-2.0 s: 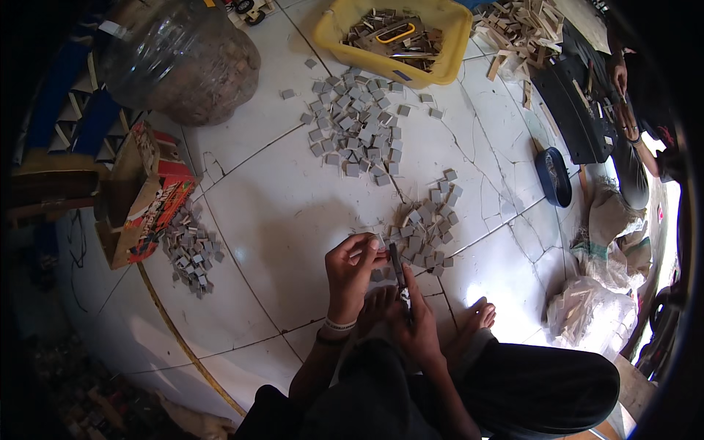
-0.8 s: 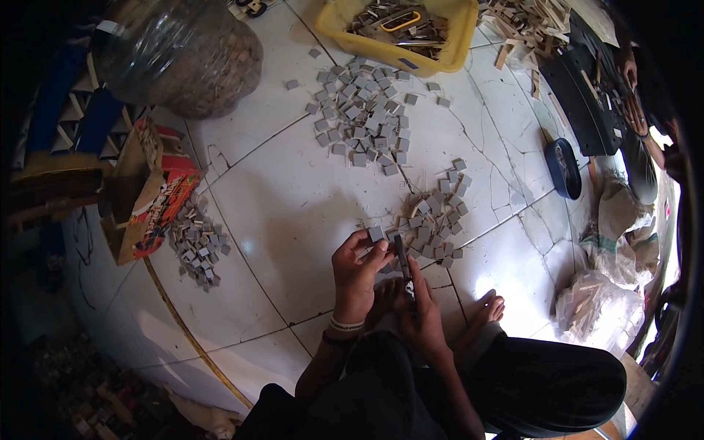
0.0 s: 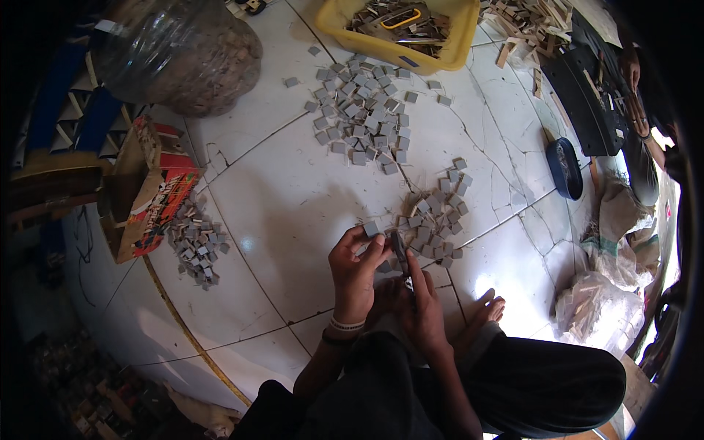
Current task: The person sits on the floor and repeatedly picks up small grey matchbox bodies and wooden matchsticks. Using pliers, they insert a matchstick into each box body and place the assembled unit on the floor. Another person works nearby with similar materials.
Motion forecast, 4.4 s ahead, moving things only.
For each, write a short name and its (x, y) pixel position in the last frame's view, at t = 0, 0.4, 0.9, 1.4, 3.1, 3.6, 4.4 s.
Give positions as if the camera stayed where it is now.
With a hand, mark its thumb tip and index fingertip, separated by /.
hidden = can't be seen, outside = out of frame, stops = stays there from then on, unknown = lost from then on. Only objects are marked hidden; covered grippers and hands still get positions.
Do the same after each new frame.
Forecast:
dark metal pliers: (405, 267) (407, 270) (405, 272) (396, 281) (415, 266) (419, 266) (425, 263)
small grey square box body: (371, 229) (374, 227) (380, 225) (362, 239) (345, 179) (341, 183) (396, 227)
left hand: (380, 237)/(378, 229) (381, 235)/(379, 228) (380, 233)/(407, 222) (373, 252)/(388, 243) (348, 210)/(358, 214) (354, 187)/(337, 173) (395, 234)/(394, 215)
right hand: (402, 290)/(412, 253) (402, 289)/(413, 251) (394, 301)/(407, 257) (387, 310)/(394, 267) (400, 297)/(420, 256) (404, 297)/(424, 258) (411, 293)/(430, 251)

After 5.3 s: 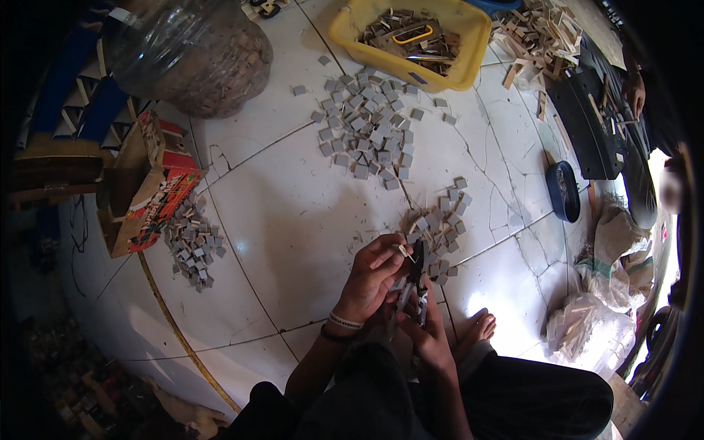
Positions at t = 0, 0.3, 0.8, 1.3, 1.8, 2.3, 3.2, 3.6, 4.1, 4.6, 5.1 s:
dark metal pliers: (415, 279) (415, 280) (413, 286) (437, 286) (448, 283) (424, 280) (419, 282) (420, 285) (421, 289) (426, 283) (413, 286)
small grey square box body: (403, 250) (403, 251) (400, 258) (414, 261) (377, 183) stops
small grey square box body: hidden hidden hidden hidden hidden (398, 236) (405, 250) (407, 251) (423, 247) (403, 236) (393, 234)
left hand: (398, 259)/(401, 239) (399, 260)/(401, 241) (397, 264)/(396, 246) (414, 264)/(417, 252) (403, 223)/(393, 201) (398, 241)/(396, 228) (399, 257)/(408, 245) (402, 256)/(409, 246) (414, 257)/(419, 243) (400, 243)/(404, 232) (396, 240)/(400, 233)
right hand: (397, 317)/(412, 271) (398, 316)/(416, 271) (400, 305)/(394, 311) (421, 293)/(423, 303) (432, 293)/(432, 286) (414, 300)/(422, 286) (413, 305)/(419, 293) (411, 304)/(416, 298) (404, 299)/(410, 303) (410, 295)/(418, 281) (404, 299)/(414, 279)

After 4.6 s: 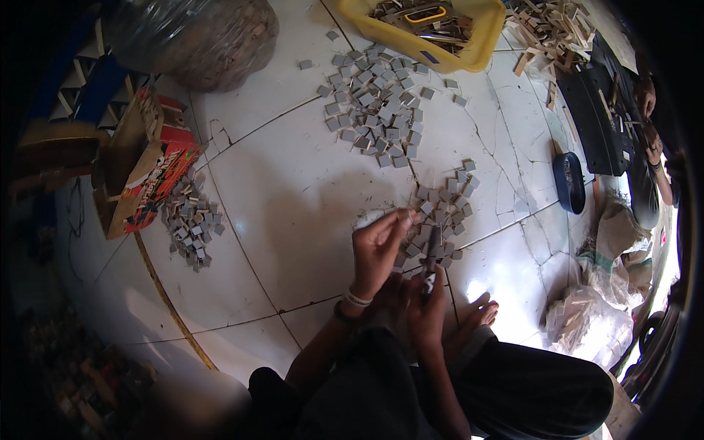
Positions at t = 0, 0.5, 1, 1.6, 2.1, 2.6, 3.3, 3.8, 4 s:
dark metal pliers: (430, 265) (417, 267) (421, 267) (416, 268) (416, 269) (419, 269) (406, 281) (414, 272) (407, 271)
small grey square box body: (409, 216) (400, 213) (396, 218) (390, 219) (391, 220) (396, 221) (380, 249) (399, 243) (393, 241)
left hand: (406, 223)/(410, 212) (403, 219)/(407, 213) (402, 226)/(406, 219) (397, 227)/(399, 222) (399, 227)/(401, 225) (401, 231)/(402, 221) (390, 256)/(394, 251) (396, 250)/(401, 231) (392, 248)/(396, 235)
right hand: (414, 276)/(423, 262) (408, 281)/(418, 261) (412, 281)/(422, 259) (409, 278)/(420, 258) (407, 280)/(423, 256) (405, 283)/(414, 262) (393, 294)/(394, 275) (405, 284)/(415, 260) (401, 286)/(409, 264)

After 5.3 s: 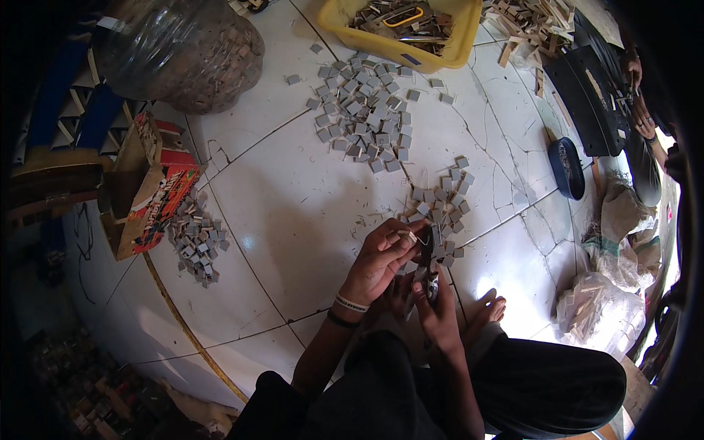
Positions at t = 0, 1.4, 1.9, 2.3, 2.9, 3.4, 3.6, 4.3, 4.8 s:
dark metal pliers: (427, 267) (444, 267) (450, 268) (431, 265) (426, 268) (429, 268) (429, 269) (429, 268) (423, 268)
small grey square box body: (409, 236) (406, 228) (429, 138) stops
small grey square box body: hidden hidden (426, 211) (400, 222) (408, 237) stops
left hand: (407, 242)/(406, 231) (404, 231)/(404, 224) (427, 214)/(426, 203) (399, 225)/(398, 211) (403, 240)/(410, 228) (404, 241)/(417, 227) (405, 241)/(418, 227) (406, 240)/(419, 227) (411, 240)/(416, 225)
right hand: (415, 284)/(416, 262) (427, 275)/(426, 286) (435, 275)/(439, 269) (421, 282)/(434, 260) (417, 285)/(428, 260) (419, 284)/(431, 258) (419, 283)/(432, 257) (419, 283)/(430, 260) (413, 293)/(424, 258)

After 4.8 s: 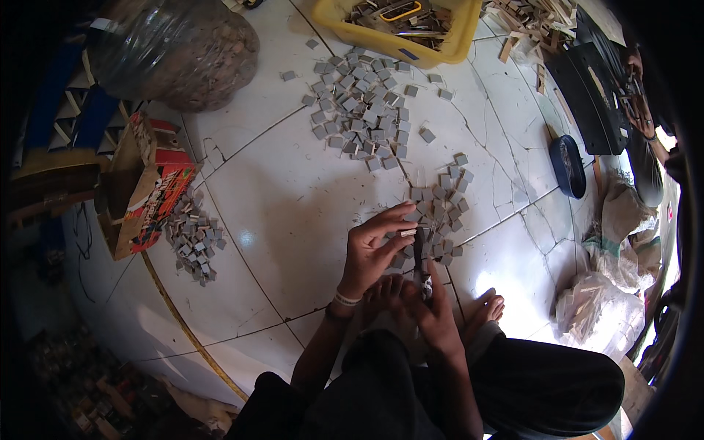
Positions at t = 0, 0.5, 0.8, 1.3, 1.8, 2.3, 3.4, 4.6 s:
dark metal pliers: (420, 267) (417, 274) (424, 266) (413, 272) (413, 270) (414, 271) (395, 284) (420, 270)
small grey square box body: (408, 232) (404, 240) (389, 225) (390, 231) (392, 231) (392, 232) (371, 261) (403, 242)
left hand: (409, 239)/(414, 224) (406, 242)/(409, 228) (385, 222)/(390, 218) (383, 224)/(390, 221) (388, 227)/(392, 223) (387, 227)/(394, 225) (384, 272)/(378, 272) (399, 249)/(397, 242)
right hand: (410, 292)/(422, 257) (402, 281)/(423, 248) (410, 283)/(433, 246) (406, 286)/(415, 249) (405, 286)/(417, 250) (402, 289)/(414, 254) (394, 298)/(397, 268) (408, 286)/(407, 270)

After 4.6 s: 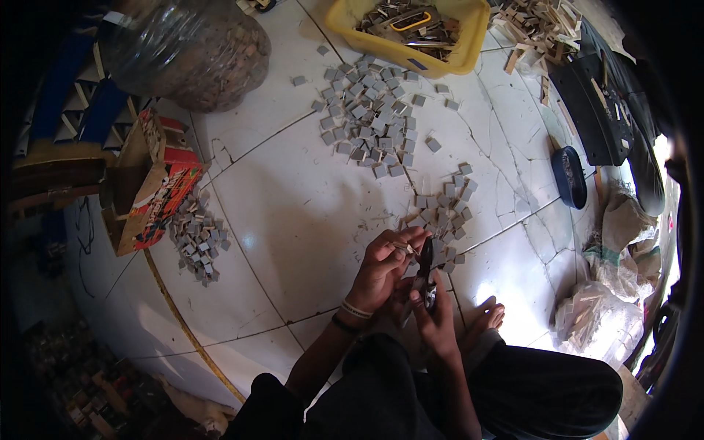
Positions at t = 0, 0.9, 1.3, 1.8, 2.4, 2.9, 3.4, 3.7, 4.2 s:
dark metal pliers: (424, 276) (420, 277) (419, 288) (423, 297) (458, 271) (657, 325) (484, 244) (481, 234) (483, 240)
small grey square box body: (407, 249) (409, 256) (406, 266) (409, 270) hidden hidden hidden hidden hidden
left hand: (403, 255)/(401, 248) (404, 260)/(403, 253) (404, 268)/(401, 259) (410, 275)/(408, 262) (367, 180)/(362, 165) (414, 212)/(423, 195) (407, 216)/(411, 203) (408, 209)/(418, 201) (422, 206)/(422, 188)
right hand: (411, 292)/(411, 276) (406, 295)/(407, 284) (397, 299)/(399, 301) (398, 298)/(399, 305) (435, 286)/(431, 272) (633, 366)/(655, 318) (501, 284)/(487, 237) (482, 274)/(478, 231) (471, 278)/(487, 228)

